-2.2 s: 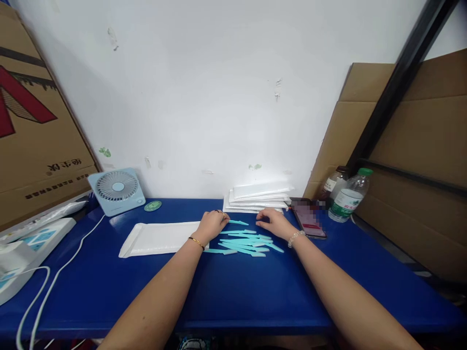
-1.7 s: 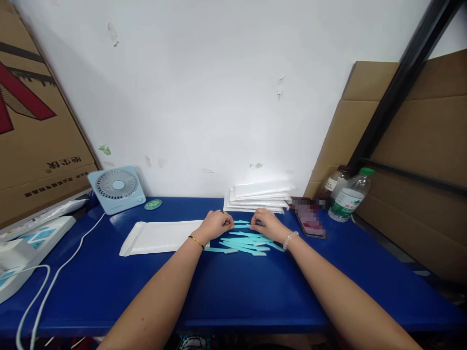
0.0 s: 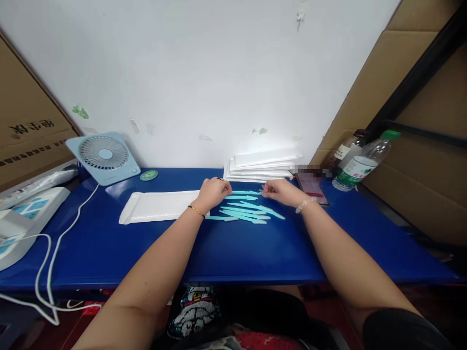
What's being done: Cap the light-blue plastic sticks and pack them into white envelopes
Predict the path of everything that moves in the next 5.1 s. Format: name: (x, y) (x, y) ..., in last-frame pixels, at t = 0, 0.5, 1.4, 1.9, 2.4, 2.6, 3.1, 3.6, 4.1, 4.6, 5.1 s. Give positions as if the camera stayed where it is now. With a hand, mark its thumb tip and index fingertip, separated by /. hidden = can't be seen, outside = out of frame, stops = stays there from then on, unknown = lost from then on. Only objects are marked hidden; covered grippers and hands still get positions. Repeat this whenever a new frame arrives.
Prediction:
left hand: (231, 192)/(229, 195) (233, 199)/(234, 195) (236, 200)/(239, 195) (244, 198)/(244, 199) (235, 197)/(236, 191) (240, 203)/(236, 200) (235, 194)/(233, 196) (244, 212)/(240, 212) (239, 194)/(237, 196) (240, 214)/(237, 215) (238, 194)/(235, 193)
right hand: (265, 196)/(266, 196) (262, 213)/(266, 210) (276, 218)/(276, 211) (266, 203)/(270, 202) (267, 200)/(268, 200) (261, 219)/(262, 214) (267, 195)/(269, 196) (259, 220)/(263, 218) (263, 198)/(266, 199) (262, 215)/(264, 214) (266, 193)/(269, 196)

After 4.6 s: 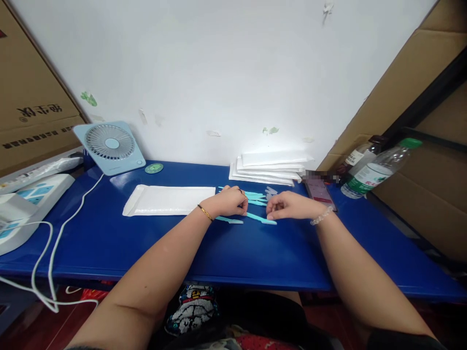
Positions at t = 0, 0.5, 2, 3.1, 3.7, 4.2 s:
left hand: (245, 214)/(242, 214) (244, 193)/(241, 192) (250, 193)/(250, 191) (252, 205)/(252, 204) (240, 194)/(241, 193) (239, 194)/(241, 196)
right hand: (269, 217)/(270, 216) (274, 194)/(275, 197) (279, 181)/(278, 183) (270, 189)/(270, 193) (273, 199)/(268, 201) (275, 200)/(272, 197)

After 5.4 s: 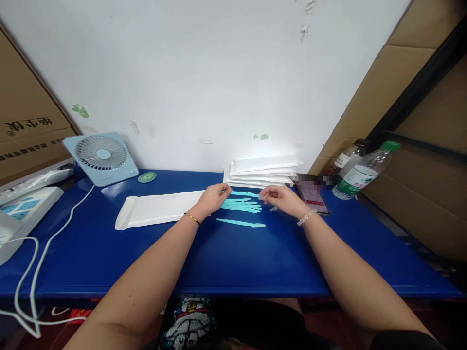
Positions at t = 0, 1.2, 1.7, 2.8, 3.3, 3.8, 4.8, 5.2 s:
left hand: (231, 190)/(229, 197) (234, 207)/(231, 208) (240, 218)/(237, 217) (235, 205)/(233, 208) (239, 210)/(237, 210) (233, 206)/(230, 205) (232, 191)/(228, 199) (237, 195)/(234, 202)
right hand: (262, 199)/(261, 198) (265, 213)/(269, 211) (263, 221)/(263, 217) (264, 208)/(264, 209) (266, 204)/(265, 205) (267, 200)/(266, 201) (271, 193)/(271, 193) (264, 201)/(265, 201)

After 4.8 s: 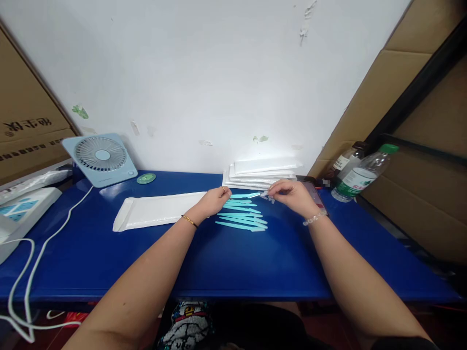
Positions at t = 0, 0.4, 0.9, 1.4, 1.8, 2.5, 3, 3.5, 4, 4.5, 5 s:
left hand: (231, 193)/(227, 200) (236, 197)/(233, 204) (232, 207)/(233, 208) (232, 204)/(229, 207) (232, 202)/(229, 204) (229, 205)/(228, 206) (229, 202)/(226, 203) (231, 204)/(228, 206) (225, 198)/(227, 195) (226, 193)/(225, 197) (228, 193)/(226, 197)
right hand: (270, 195)/(270, 195) (263, 203)/(264, 203) (276, 200)/(274, 199) (272, 205)/(271, 205) (266, 210)/(266, 209) (258, 198)/(260, 198) (261, 203)/(264, 204) (258, 207)/(260, 207) (270, 196)/(267, 194) (267, 195)/(265, 196) (265, 187)/(264, 190)

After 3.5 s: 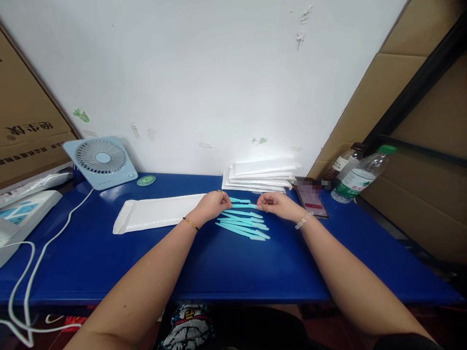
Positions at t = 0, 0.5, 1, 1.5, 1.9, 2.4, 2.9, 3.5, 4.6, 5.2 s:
bunch of light-blue plastic sticks: (244, 225) (244, 225) (244, 225) (244, 225) (244, 225) (244, 225) (244, 225) (244, 225) (245, 219) (257, 190)
left hand: (231, 206)/(228, 208) (225, 200)/(227, 197) (226, 195)/(225, 199) (227, 195)/(226, 199) (230, 198)/(228, 200) (228, 206)/(227, 208) (226, 203)/(225, 206) (228, 202)/(227, 204) (239, 225)/(238, 220) (232, 177)/(231, 157)
right hand: (258, 208)/(260, 209) (270, 198)/(267, 195) (267, 196)/(265, 197) (264, 189)/(264, 191) (257, 193)/(256, 196) (261, 198)/(260, 199) (260, 198)/(257, 196) (257, 198)/(257, 196) (252, 226)/(248, 220) (243, 200)/(243, 201)

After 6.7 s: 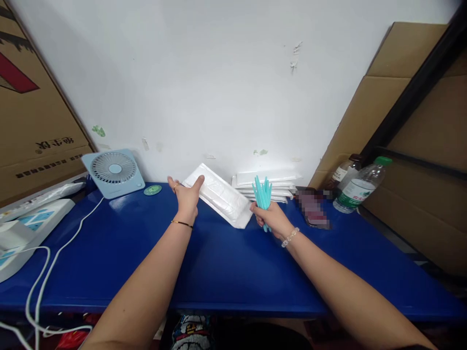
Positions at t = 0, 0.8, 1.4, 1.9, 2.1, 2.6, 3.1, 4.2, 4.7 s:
white padded envelope: (217, 195) (220, 209) (210, 214) (206, 215) (206, 216) (204, 216) (208, 217) (196, 224) (207, 212)
bunch of light-blue plastic sticks: (263, 200) (264, 220) (253, 219) (254, 217) (250, 216) (245, 221) (246, 225) (236, 233) (248, 200)
left hand: (205, 178)/(180, 171) (225, 229)/(230, 198) (229, 231)/(233, 205) (226, 232)/(237, 205) (228, 231)/(237, 204) (228, 232)/(236, 204) (196, 193)/(187, 198) (229, 217)/(227, 218) (230, 186)/(229, 190)
right hand: (251, 207)/(254, 211) (277, 220)/(270, 218) (262, 215)/(261, 214) (263, 213)/(262, 213) (259, 213)/(258, 213) (246, 231)/(238, 209) (261, 202)/(252, 200) (251, 223)/(250, 221) (259, 216)/(257, 204)

